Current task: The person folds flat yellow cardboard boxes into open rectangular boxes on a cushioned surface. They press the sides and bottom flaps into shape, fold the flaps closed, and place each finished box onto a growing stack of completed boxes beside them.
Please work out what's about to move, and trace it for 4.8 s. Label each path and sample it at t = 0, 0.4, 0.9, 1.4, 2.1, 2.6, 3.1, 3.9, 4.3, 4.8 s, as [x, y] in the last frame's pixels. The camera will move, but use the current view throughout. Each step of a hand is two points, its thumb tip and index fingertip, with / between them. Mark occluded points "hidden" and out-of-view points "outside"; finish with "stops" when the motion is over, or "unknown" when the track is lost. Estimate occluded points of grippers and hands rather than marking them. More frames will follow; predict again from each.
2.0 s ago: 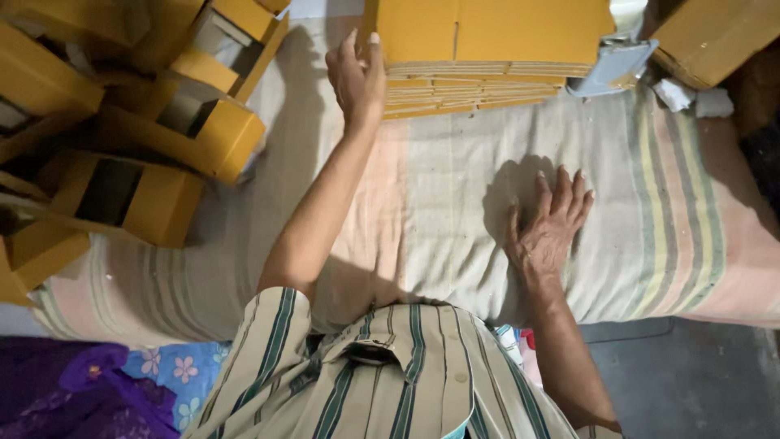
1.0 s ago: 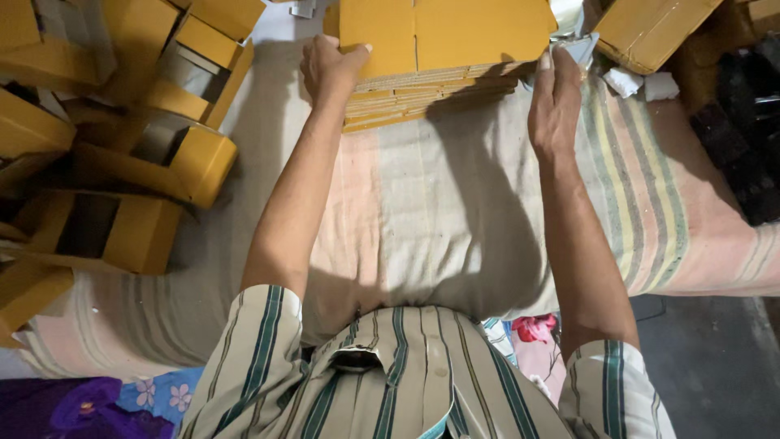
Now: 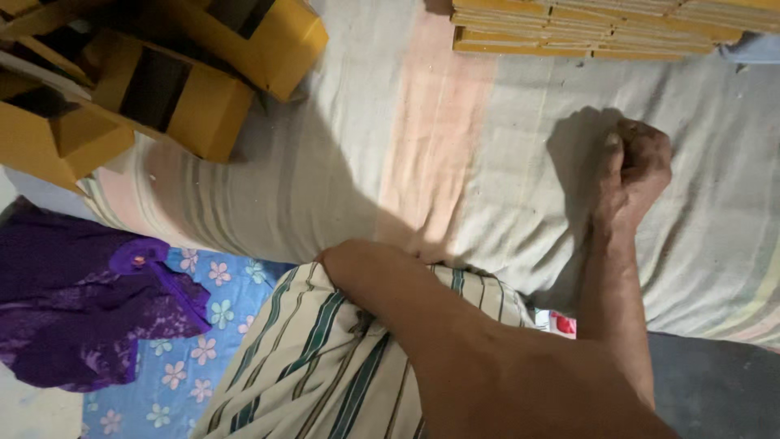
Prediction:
yellow cardboard box: hidden hidden hidden hidden hidden outside outside [606, 135] [608, 158] [606, 167]
left hand: outside/[621, 436] outside/[656, 438] [608, 433]/[670, 423] outside/[607, 434] [637, 230]/[659, 201] unknown
right hand: [609, 142]/[610, 138] [611, 140]/[616, 133] [611, 137]/[617, 125] [614, 138]/[620, 134] [607, 137]/[608, 128] outside outside [752, 155]/[775, 140] outside [776, 174]/outside

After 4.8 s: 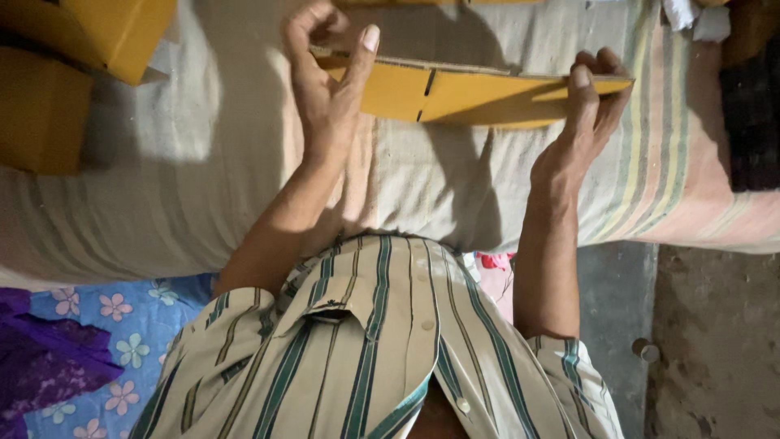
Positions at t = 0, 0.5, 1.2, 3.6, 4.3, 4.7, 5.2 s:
yellow cardboard box: [469, 94] [471, 97] [464, 98] [482, 83] [483, 73] [476, 73] [467, 75]
left hand: [373, 26]/[340, 4] [472, 70]/[441, 68] [466, 76]/[407, 59] unknown
right hand: [582, 79]/[607, 51] [545, 88]/[567, 60] [504, 115]/[491, 80] [531, 51]/[555, 12] unknown

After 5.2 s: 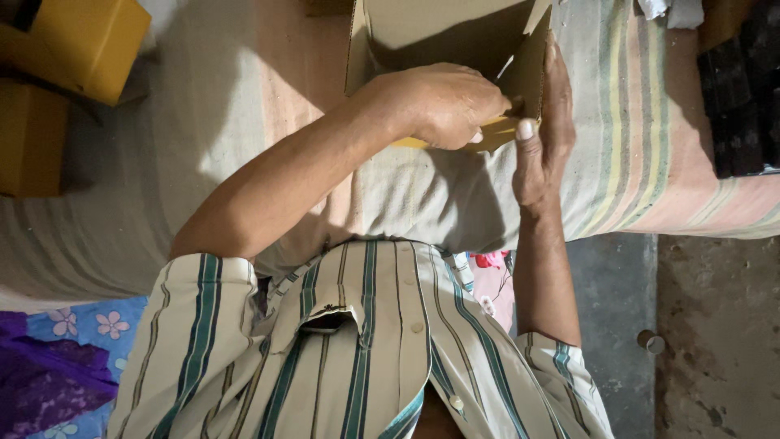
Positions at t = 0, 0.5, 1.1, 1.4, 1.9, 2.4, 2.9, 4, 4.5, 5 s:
left hand: [474, 140]/[478, 126] [473, 122]/[464, 122] [399, 104]/[360, 21] [396, 102]/[357, 26] [409, 117]/[362, 25] [409, 134]/[399, 70] [384, 119]/[369, 59] [385, 116]/[400, 99] [396, 94]/[396, 100] [402, 76]/outside
right hand: [522, 119]/[552, 55] [488, 128]/[495, 63] [563, 122]/[498, 73] [487, 36]/[442, 44] [400, 85]/[370, 57] [411, 77]/[393, 63] [438, 47]/[417, 25] [512, 125]/[497, 130] [511, 110]/[502, 119] [511, 104]/[577, 21]

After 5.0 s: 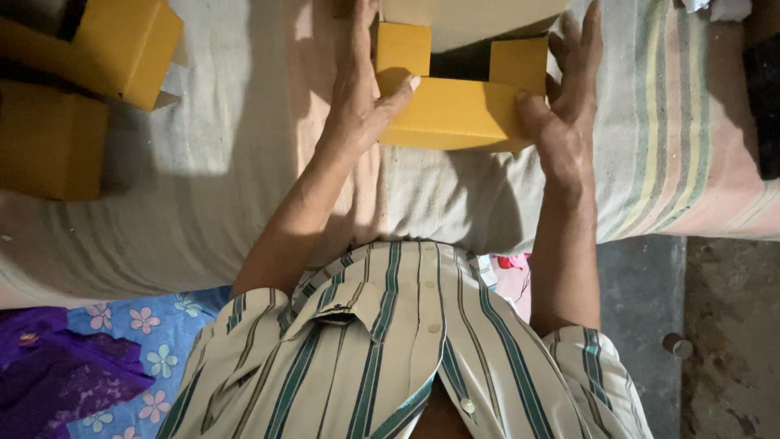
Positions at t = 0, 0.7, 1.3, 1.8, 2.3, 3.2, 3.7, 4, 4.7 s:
yellow cardboard box: [461, 79] [463, 81] [464, 94] [464, 93] [462, 87] [447, 89] [448, 86] [453, 83] [441, 84]
left hand: [416, 78]/[364, 1] [416, 40]/outside [411, 78]/[435, 37] [387, 37]/[427, 39] [428, 40]/outside [395, 38]/[395, 34] [380, 25]/[383, 24] [432, 32]/[430, 23] [467, 38]/[461, 34]
right hand: [525, 103]/[592, 18] [531, 43]/[546, 18] [572, 79]/[529, 57] [611, 52]/[526, 37] [548, 50]/[508, 32] [505, 42]/outside [434, 57]/[457, 8] [485, 33]/[510, 30] [485, 55]/[500, 34]

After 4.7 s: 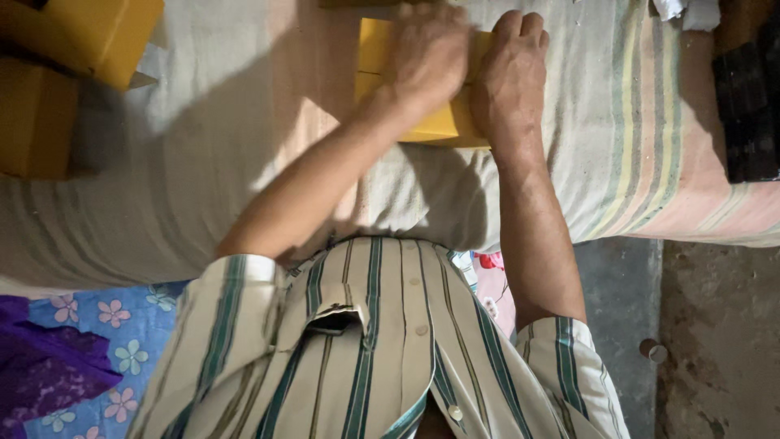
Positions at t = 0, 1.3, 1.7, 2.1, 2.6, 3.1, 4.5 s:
left hand: [465, 38]/[459, 34] [417, 25]/[418, 12] outside/[410, 0] outside [423, 80]/[432, 19] [397, 140]/[413, 47] [369, 98]/[393, 46]
right hand: [482, 56]/[498, 36] [427, 13]/[434, 5] [461, 16]/outside [496, 9]/[511, 6] [478, 31]/outside [423, 144]/[448, 47] [449, 141]/[490, 50]

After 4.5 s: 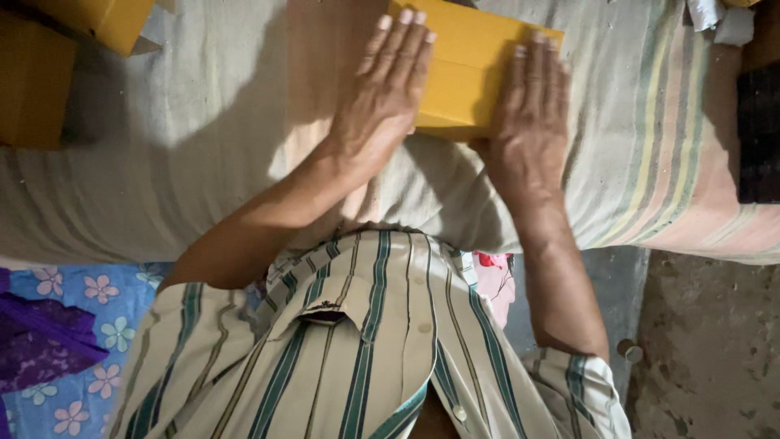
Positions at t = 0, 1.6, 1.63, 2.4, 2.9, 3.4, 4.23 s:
left hand: [389, 85]/[422, 34] outside outside outside/[455, 14] [463, 9]/[463, 9] [447, 17]/outside [406, 133]/[416, 50]
right hand: [466, 139]/[523, 50] [483, 4]/[485, 4] [485, 2]/[490, 11] [499, 12]/[503, 26] [489, 21]/[489, 25] [491, 13]/outside [487, 139]/[532, 73]

